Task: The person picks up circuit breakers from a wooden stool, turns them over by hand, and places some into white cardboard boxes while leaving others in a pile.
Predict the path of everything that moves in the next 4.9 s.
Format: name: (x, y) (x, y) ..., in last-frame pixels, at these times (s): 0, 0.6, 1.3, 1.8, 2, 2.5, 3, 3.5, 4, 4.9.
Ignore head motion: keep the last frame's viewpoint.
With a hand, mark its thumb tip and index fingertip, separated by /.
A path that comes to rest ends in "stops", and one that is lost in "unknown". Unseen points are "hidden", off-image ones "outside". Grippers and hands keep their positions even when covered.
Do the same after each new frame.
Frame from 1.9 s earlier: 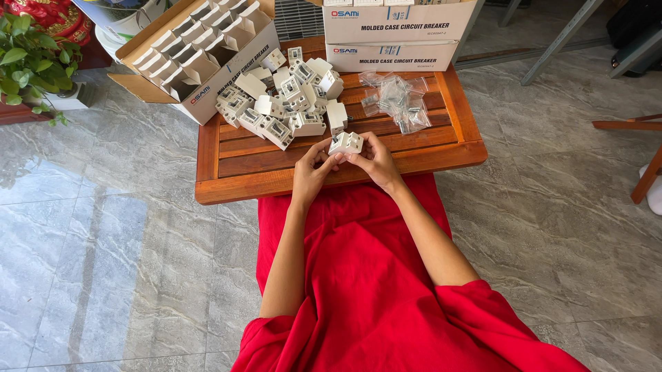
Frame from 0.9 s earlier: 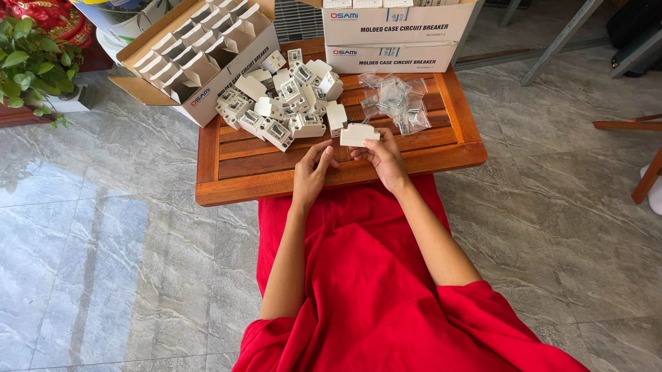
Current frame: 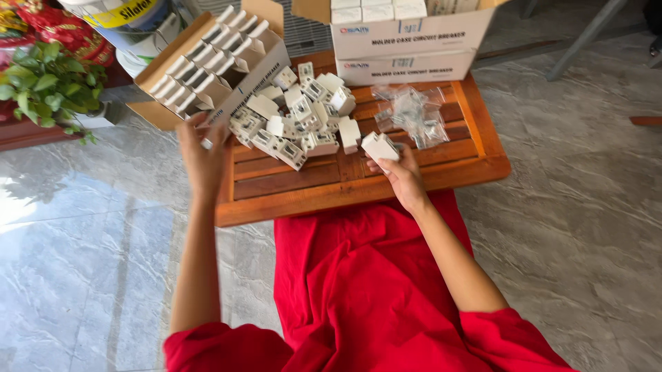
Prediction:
small white cardboard box: (197, 109) (196, 105) (197, 102) (256, 172) (257, 179) stops
small white cardboard box: (179, 98) (179, 98) (179, 98) (179, 98) (179, 98) (179, 98) (179, 98) (195, 104) (163, 80) (312, 184)
small white cardboard box: (164, 89) (164, 89) (164, 89) (164, 89) (164, 89) (164, 89) (176, 97) (181, 100) (151, 73) (293, 169)
left hand: (223, 129)/(207, 117) (208, 110)/(185, 104) (151, 71)/(154, 76) (223, 147)/(226, 150) (242, 158)/(234, 151) (186, 131)/(171, 119) (181, 102)/(155, 90) (180, 97)/(175, 102) (143, 63)/(143, 61) (300, 167)/(305, 160)

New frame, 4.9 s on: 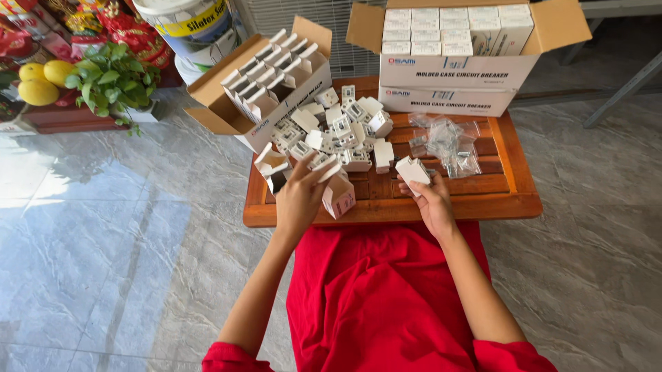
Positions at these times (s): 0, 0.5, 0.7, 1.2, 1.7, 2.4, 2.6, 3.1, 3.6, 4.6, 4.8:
white circuit breaker: (413, 174) (423, 173) (435, 174) (421, 176) (399, 181) (395, 186) (396, 183) (395, 188) (391, 194) stops
small white cardboard box: (322, 178) (381, 225) (399, 197) (398, 200) stops
left hand: (329, 176)/(334, 171) (376, 211)/(378, 209) (392, 190)/(387, 189) (399, 196)/(384, 162) (382, 197)/(385, 167) (379, 189)/(391, 169) (381, 188)/(393, 171) (386, 181)/(395, 175) (390, 193)/(379, 171) (391, 195)/(389, 189) (390, 196)/(389, 190)
right hand: (411, 182)/(420, 173) (427, 175)/(428, 171) (442, 180)/(442, 172) (429, 189)/(433, 169) (401, 196)/(414, 174) (404, 201)/(408, 177) (407, 200)/(407, 175) (399, 204)/(401, 191) (443, 180)/(442, 176) (439, 178)/(441, 170) (433, 174)/(441, 170)

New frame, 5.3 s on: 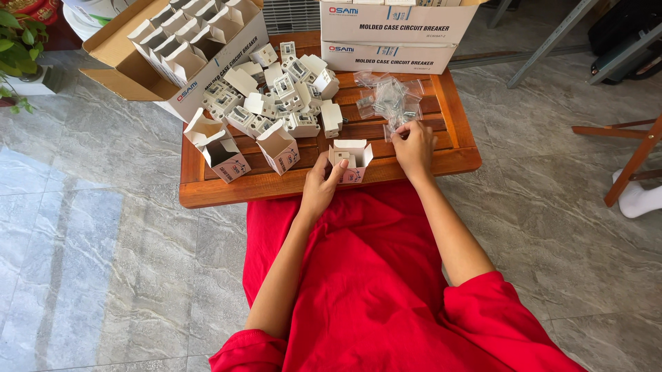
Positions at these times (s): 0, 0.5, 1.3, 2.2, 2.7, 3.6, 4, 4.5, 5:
small white cardboard box: (350, 165) (351, 167) (352, 167) (353, 164) (350, 166) (354, 164) (429, 31) outside outside
small clear bag of screws: (395, 131) (392, 144) (400, 124) (359, 159) hidden hidden hidden hidden hidden
left hand: (344, 161)/(342, 156) (345, 162)/(343, 158) (358, 175)/(345, 156) (355, 176)/(350, 159) (351, 174)/(338, 160) (350, 182)/(337, 142) (360, 181)/(347, 148) (350, 171)/(354, 158) (356, 174)/(362, 163)
right hand: (392, 135)/(399, 135) (393, 148)/(394, 146) (398, 130)/(400, 127) (375, 158)/(369, 145) (355, 158)/(355, 146) (343, 177)/(359, 146) (414, 41)/(445, 12) outside (356, 12)/(355, 4)

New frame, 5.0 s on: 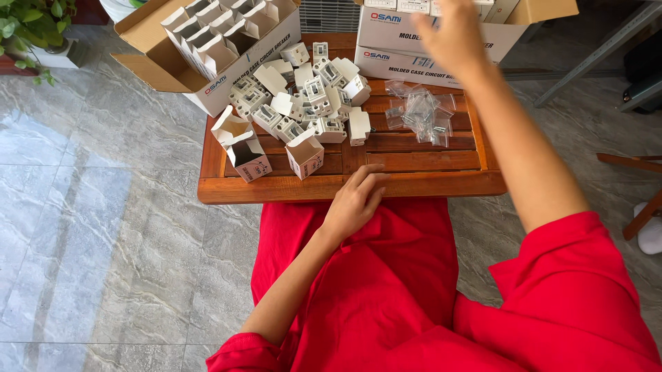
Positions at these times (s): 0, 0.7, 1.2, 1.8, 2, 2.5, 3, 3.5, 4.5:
white circuit breaker: (316, 92) (337, 86) (361, 152) (367, 158) (367, 157) (368, 155) (367, 158) (368, 155) (374, 156)
left hand: (382, 189)/(388, 178) (376, 185)/(378, 172) (347, 143)/(357, 131) (354, 146)/(367, 137) (354, 147)/(366, 139) (351, 149)/(360, 141) (353, 148)/(365, 139) (354, 148)/(364, 139) (359, 151)/(363, 139)
right hand: (402, 23)/(402, 14) (335, 100)/(348, 71) (360, 176)/(376, 148) (368, 174)/(376, 152) (369, 174)/(376, 152) (373, 174)/(373, 157) (372, 175)/(377, 154) (371, 173)/(375, 155) (375, 176)/(387, 147)

